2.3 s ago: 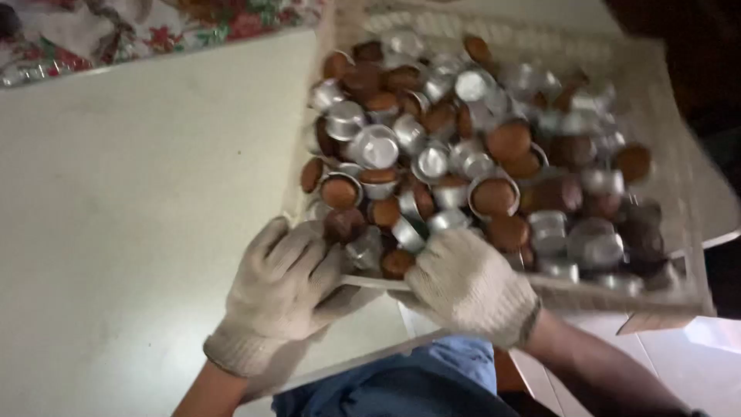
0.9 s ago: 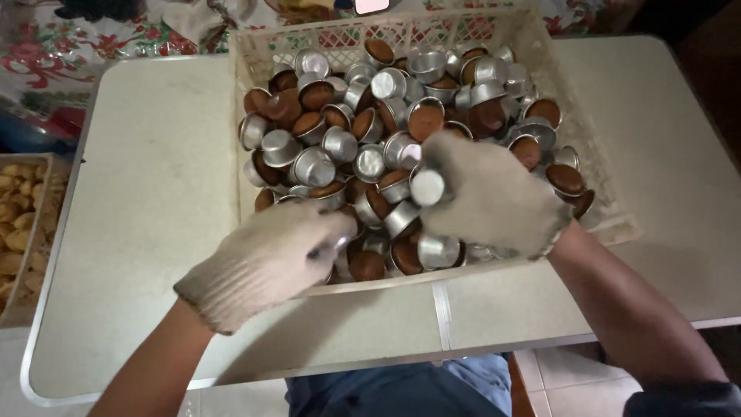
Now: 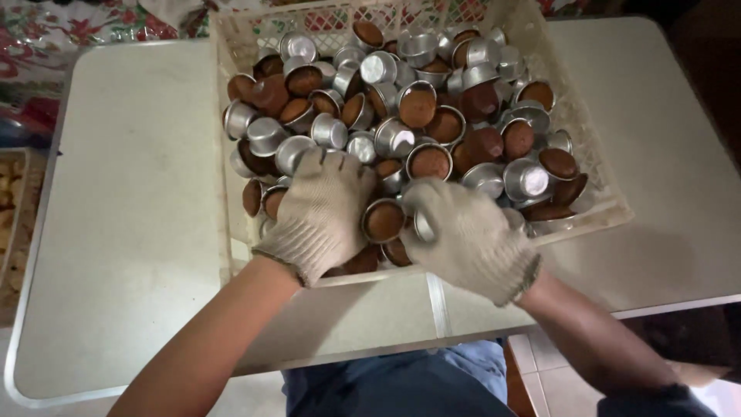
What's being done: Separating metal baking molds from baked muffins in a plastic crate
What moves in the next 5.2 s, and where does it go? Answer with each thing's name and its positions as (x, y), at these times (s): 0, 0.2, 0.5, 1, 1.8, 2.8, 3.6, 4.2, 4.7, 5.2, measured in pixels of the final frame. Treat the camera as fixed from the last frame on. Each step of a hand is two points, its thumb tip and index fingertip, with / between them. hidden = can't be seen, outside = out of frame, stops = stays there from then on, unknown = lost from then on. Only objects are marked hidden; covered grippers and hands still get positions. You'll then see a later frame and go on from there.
stack of nested metal molds: (424, 225) (382, 208) (398, 218) (383, 215) hidden (368, 257) (402, 214) (425, 228) (408, 215) (487, 179)
small metal baking mold: hidden hidden hidden (262, 206) (346, 212) hidden hidden hidden hidden hidden
small metal baking mold: hidden hidden hidden hidden hidden hidden hidden (365, 190) (371, 190) (391, 190)
left hand: (367, 221)/(364, 184) (365, 207)/(344, 185) (367, 209)/(336, 181) (300, 203)/(263, 160) (366, 188)/(348, 174) (309, 181)/(312, 144) (398, 200)/(401, 216) (388, 205)/(387, 200) (390, 215)/(388, 197) (401, 205)/(407, 211)
right hand: (401, 234)/(409, 207) (363, 231)/(374, 200) (412, 244)/(389, 207) (385, 239)/(377, 193) (358, 239)/(366, 216) (350, 319)/(338, 221) (393, 241)/(396, 173) (406, 264)/(400, 166) (385, 242)/(393, 182) (508, 209)/(522, 186)

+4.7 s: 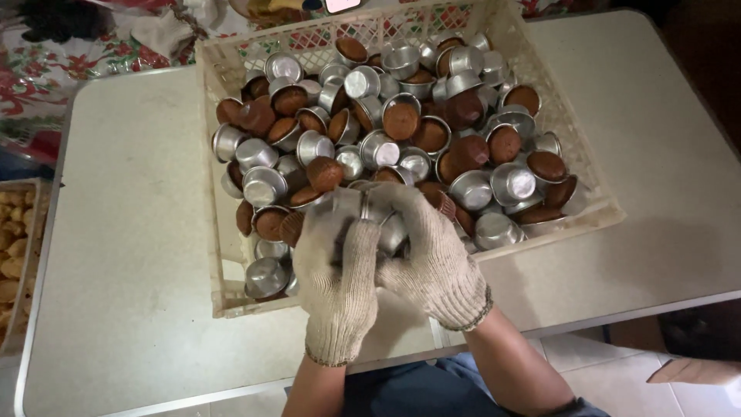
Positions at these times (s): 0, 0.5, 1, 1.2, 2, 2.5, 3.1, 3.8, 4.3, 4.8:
stack of nested metal molds: (388, 229) (475, 185) (610, 167) (686, 175) (508, 185) (485, 196) (490, 189) (440, 208) (432, 222) (457, 217)
small metal baking mold: (347, 206) (369, 205) (390, 205) (374, 198) hidden hidden hidden hidden hidden hidden
left hand: (366, 232)/(366, 212) (379, 220)/(387, 224) (392, 222)/(377, 192) (377, 209)/(358, 189) (387, 229)/(384, 186) (340, 205)/(338, 201) (364, 215)/(354, 206) (409, 181)/(410, 221) (364, 178)/(359, 152) (384, 201)/(386, 171)
right hand: (368, 257)/(373, 196) (499, 214)/(510, 190) (579, 178)/(575, 172) (680, 201)/(650, 161) (494, 212)/(488, 166) (483, 233)/(464, 179) (466, 213)/(478, 158) (427, 218)/(412, 169) (404, 238)/(417, 185) (432, 219)/(432, 187)

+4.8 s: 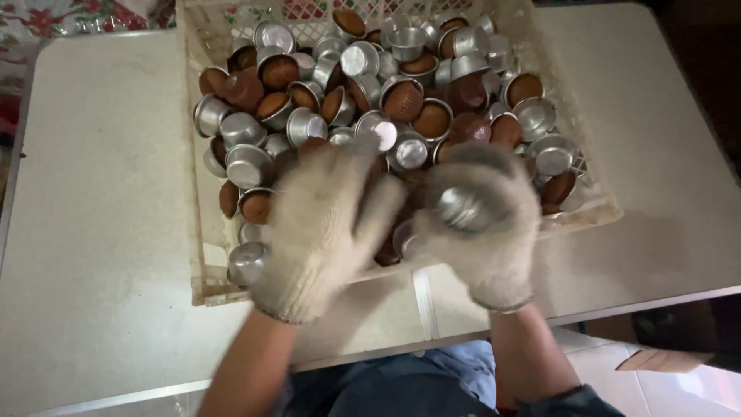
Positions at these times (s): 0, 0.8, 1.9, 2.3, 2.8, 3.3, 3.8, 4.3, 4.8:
stack of nested metal molds: (461, 208) (414, 73) (423, 162) (469, 172) (455, 184) (435, 198) (429, 213) (441, 196) (429, 203)
small metal baking mold: hidden hidden (376, 144) (343, 138) (364, 167) (379, 157) (386, 196) hidden hidden
small metal baking mold: hidden hidden hidden hidden hidden hidden hidden (383, 215) (316, 222)
left hand: (387, 188)/(389, 156) (323, 216)/(281, 192) (336, 171)/(342, 142) (349, 176)/(331, 135) (349, 197)/(351, 141) (381, 187)/(398, 123) (395, 198)/(406, 123) (430, 209)/(415, 99) (358, 239)/(349, 149)
right hand: (433, 210)/(437, 176) (398, 121)/(385, 87) (439, 181)/(432, 145) (442, 156)/(457, 116) (433, 189)/(442, 144) (406, 203)/(423, 141) (391, 237)/(389, 154) (399, 231)/(409, 150) (398, 223)/(400, 157)

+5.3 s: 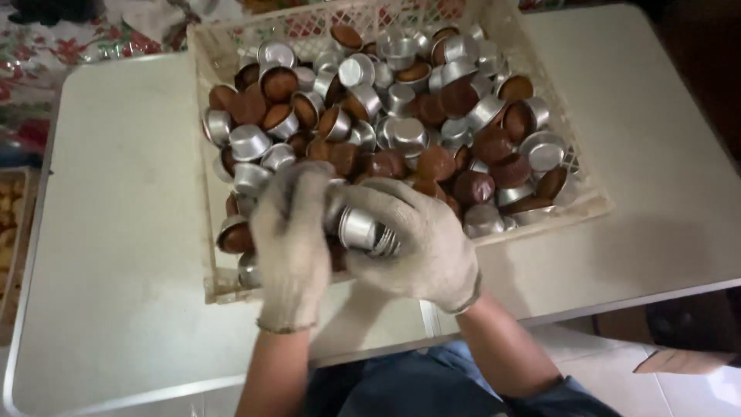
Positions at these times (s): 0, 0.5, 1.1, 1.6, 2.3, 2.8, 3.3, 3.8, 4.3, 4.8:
stack of nested metal molds: (368, 233) (384, 224) (679, 135) (652, 162) (601, 206) stops
stack of nested metal molds: hidden hidden hidden hidden hidden hidden (450, 12) (379, 195) (398, 185) (402, 212)
small metal baking mold: hidden hidden (262, 183) (171, 224) hidden hidden (296, 198) (303, 191) (311, 183) hidden
left hand: (317, 179)/(329, 168) (337, 223)/(365, 160) (278, 199)/(266, 180) (221, 221)/(170, 192) (302, 192)/(253, 238) (275, 218)/(281, 177) (296, 217)/(298, 188) (370, 211)/(358, 156) (310, 195)/(293, 168) (321, 182)/(340, 149)
right hand: (354, 250)/(350, 191) (350, 258)/(364, 176) (629, 144)/(652, 129) (605, 166)/(616, 161) (362, 176)/(348, 171) (338, 137)/(339, 120) (433, 48)/(410, 28) (355, 222)/(365, 156) (371, 204)/(388, 168) (382, 222)/(384, 172)

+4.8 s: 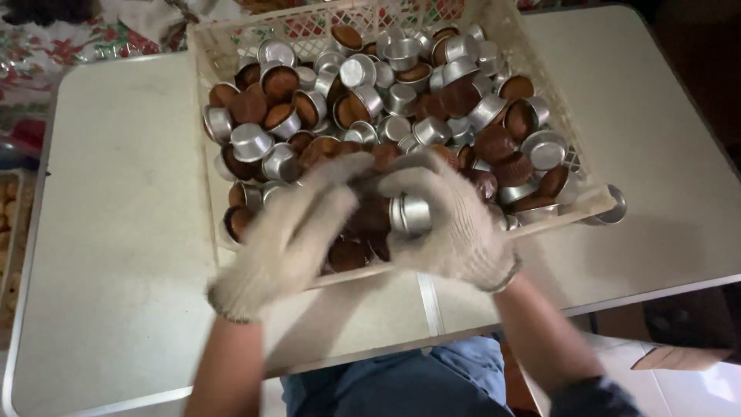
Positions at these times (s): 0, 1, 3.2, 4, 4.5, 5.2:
stack of nested metal molds: (410, 214) (479, 127) (425, 232) (409, 217) (406, 224) (404, 225)
small metal baking mold: (251, 141) (243, 126) hidden hidden hidden hidden
left hand: (329, 184)/(347, 151) (274, 119)/(259, 120) (370, 216)/(407, 209) (293, 112)/(271, 108) (305, 118)/(277, 115) (306, 119)/(286, 117)
right hand: (389, 224)/(392, 174) (409, 124)/(447, 91) (391, 271)/(388, 197) (378, 238)/(382, 189) (375, 250)/(379, 199) (372, 250)/(375, 198)

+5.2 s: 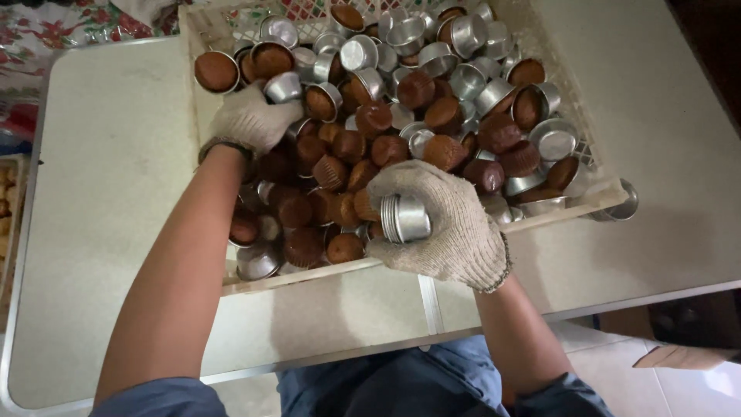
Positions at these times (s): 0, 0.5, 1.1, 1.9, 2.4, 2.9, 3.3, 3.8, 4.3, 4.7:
stack of nested metal molds: (405, 218) (404, 214) (415, 210) (417, 173) (366, 209) (366, 184) (438, 173) (439, 166) (439, 170) (383, 211)
metal mold with brown muffin: (217, 72) (217, 72) (235, 121) (269, 216) (312, 232) (356, 142) hidden hidden hidden hidden
left hand: (304, 103)/(284, 100) (292, 117)/(275, 116) (332, 138)/(300, 113) (233, 155)/(250, 146) (336, 217)/(320, 192) (359, 158)/(357, 134) (320, 146)/(319, 142) (338, 167)/(341, 127) (421, 160)/(428, 145) (356, 130)/(346, 145)
right hand: (370, 243)/(374, 188) (369, 247)/(375, 186) (367, 235)/(382, 175) (374, 181)/(394, 132) (337, 255)/(317, 192) (332, 221)/(340, 195) (412, 176)/(446, 131) (399, 195)/(408, 142) (383, 199)/(394, 146) (368, 216)/(370, 185)

